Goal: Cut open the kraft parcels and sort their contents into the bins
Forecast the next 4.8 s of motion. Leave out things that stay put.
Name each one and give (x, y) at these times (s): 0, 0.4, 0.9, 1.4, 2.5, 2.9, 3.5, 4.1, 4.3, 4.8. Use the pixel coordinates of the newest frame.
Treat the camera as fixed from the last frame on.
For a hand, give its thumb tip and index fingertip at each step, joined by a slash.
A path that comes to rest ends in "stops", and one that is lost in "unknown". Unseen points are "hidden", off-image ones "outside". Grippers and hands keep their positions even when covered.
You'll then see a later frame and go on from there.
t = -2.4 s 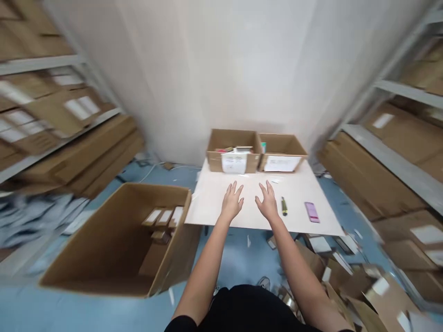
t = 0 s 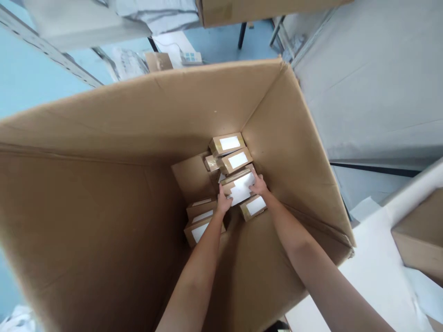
small kraft parcel with white label: (239, 188) (230, 191) (395, 308) outside outside outside outside outside outside outside
left hand: (234, 197)/(221, 182) (215, 196)/(208, 181) (358, 329)/(387, 261) outside outside outside/(406, 321) outside outside outside outside
right hand: (250, 187)/(252, 169) (243, 192)/(243, 173) (409, 322)/outside outside outside outside outside outside outside outside

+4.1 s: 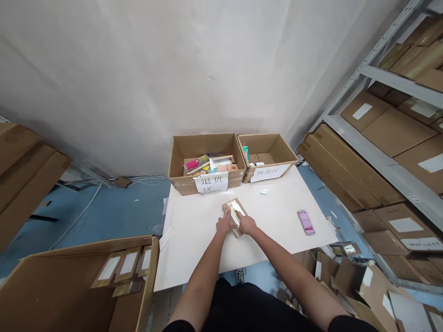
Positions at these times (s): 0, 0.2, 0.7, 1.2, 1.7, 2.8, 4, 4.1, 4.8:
small kraft parcel with white label: (236, 215) (238, 216) (240, 217) (240, 219) (244, 220) (246, 220) (243, 218) (243, 219) (249, 218)
yellow and black utility knife: (239, 217) (246, 226) (264, 225) (265, 226) (266, 226) (258, 206) (263, 219) (263, 221) (262, 207)
left hand: (237, 226)/(230, 208) (237, 226)/(231, 208) (240, 226)/(234, 209) (243, 229)/(239, 216) (250, 230)/(246, 215) (241, 228)/(236, 224) (250, 227)/(246, 215) (249, 228)/(246, 215) (251, 227)/(244, 218)
right hand: (238, 226)/(237, 213) (248, 237)/(244, 225) (260, 231)/(266, 221) unknown

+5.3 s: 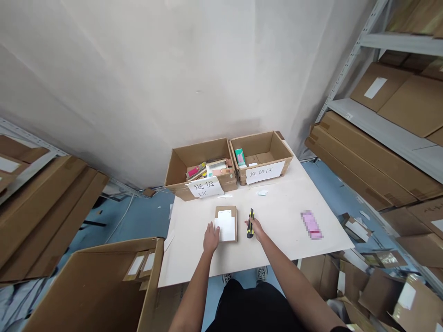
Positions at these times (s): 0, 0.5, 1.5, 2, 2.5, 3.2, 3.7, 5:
small kraft parcel with white label: (226, 223) (211, 225) (205, 227) (207, 227) (211, 223) (213, 221) (214, 219) (248, 221)
yellow and black utility knife: (251, 223) (222, 230) (207, 220) (222, 249) (232, 241) (235, 235) (237, 239) (323, 220)
left hand: (218, 227)/(213, 223) (203, 237)/(204, 230) (205, 240)/(201, 220) (204, 239)/(201, 220) (208, 230)/(207, 218) (216, 231)/(214, 218) (217, 228)/(215, 217) (252, 225)/(245, 216)
right hand: (249, 214)/(247, 220) (217, 223)/(219, 225) (203, 224)/(207, 220) (219, 246)/(222, 248) (229, 235)/(231, 237) (231, 224)/(233, 231) (232, 233)/(235, 240) (313, 221)/(319, 219)

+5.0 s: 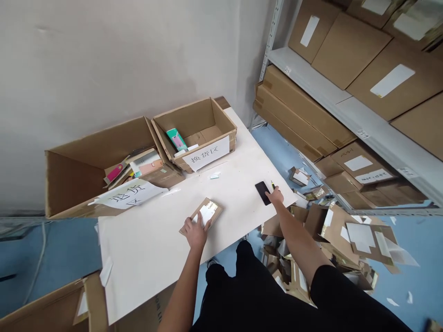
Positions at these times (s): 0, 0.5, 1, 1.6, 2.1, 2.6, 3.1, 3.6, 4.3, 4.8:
small kraft parcel with white label: (203, 217) (204, 215) (187, 224) (182, 223) (177, 227) (177, 228) (178, 227) (186, 229) (187, 228) (179, 231)
yellow and black utility knife: (274, 188) (266, 194) (196, 218) (200, 218) (204, 224) (214, 227) (200, 219) (208, 213) (224, 214) (224, 214)
left hand: (208, 220)/(199, 213) (204, 219)/(198, 212) (184, 236)/(181, 226) (190, 236)/(185, 219) (188, 233)/(181, 221) (185, 230)/(180, 221) (178, 224)/(172, 216) (180, 232)/(175, 223) (179, 234)/(174, 227) (163, 236)/(168, 245)
right hand: (266, 192)/(271, 188) (259, 199)/(260, 198) (192, 221)/(194, 220) (197, 214)/(200, 215) (195, 217)/(202, 225) (207, 219)/(211, 227) (192, 224)/(201, 219) (201, 214)/(209, 211) (191, 225)/(203, 209) (184, 222)/(193, 206)

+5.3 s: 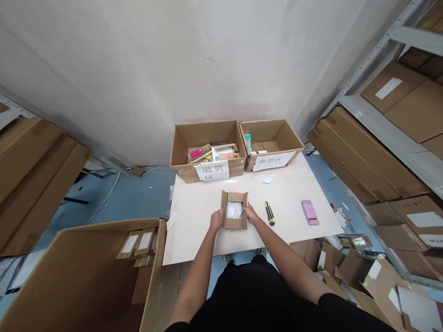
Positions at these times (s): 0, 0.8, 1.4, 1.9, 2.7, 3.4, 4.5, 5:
small kraft parcel with white label: (234, 210) (234, 214) (228, 210) (215, 211) (217, 212) (216, 213) (212, 206) (193, 210)
green product box: hidden hidden hidden (220, 204) (218, 203) (218, 206) (232, 190) (236, 205)
white plastic packing wrap: (234, 210) (234, 210) (223, 214) (201, 226) (176, 225) stops
left hand: (222, 209)/(224, 215) (236, 232)/(236, 227) (230, 228)/(230, 230) (218, 232)/(219, 230) (221, 232)/(224, 228) (219, 230)/(222, 229) (214, 223)/(217, 218) (194, 230)/(200, 221)

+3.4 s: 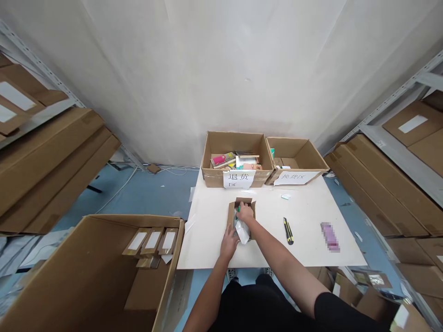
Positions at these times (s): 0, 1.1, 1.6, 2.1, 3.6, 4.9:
small kraft parcel with white label: (241, 220) (237, 212) (219, 214) stops
green product box: (239, 214) (264, 199) (257, 216) (260, 213) stops
light blue bottle: hidden hidden hidden hidden (259, 212) (282, 193)
left hand: (238, 239)/(241, 239) (234, 231)/(237, 227) (215, 235)/(221, 227) (251, 223)/(249, 207) (257, 219)/(257, 206) (263, 226)/(259, 202)
right hand: (238, 213)/(241, 206) (272, 196)/(274, 188) (258, 216)/(260, 208) (270, 208)/(268, 210) (259, 217)/(261, 213) (285, 189)/(293, 187)

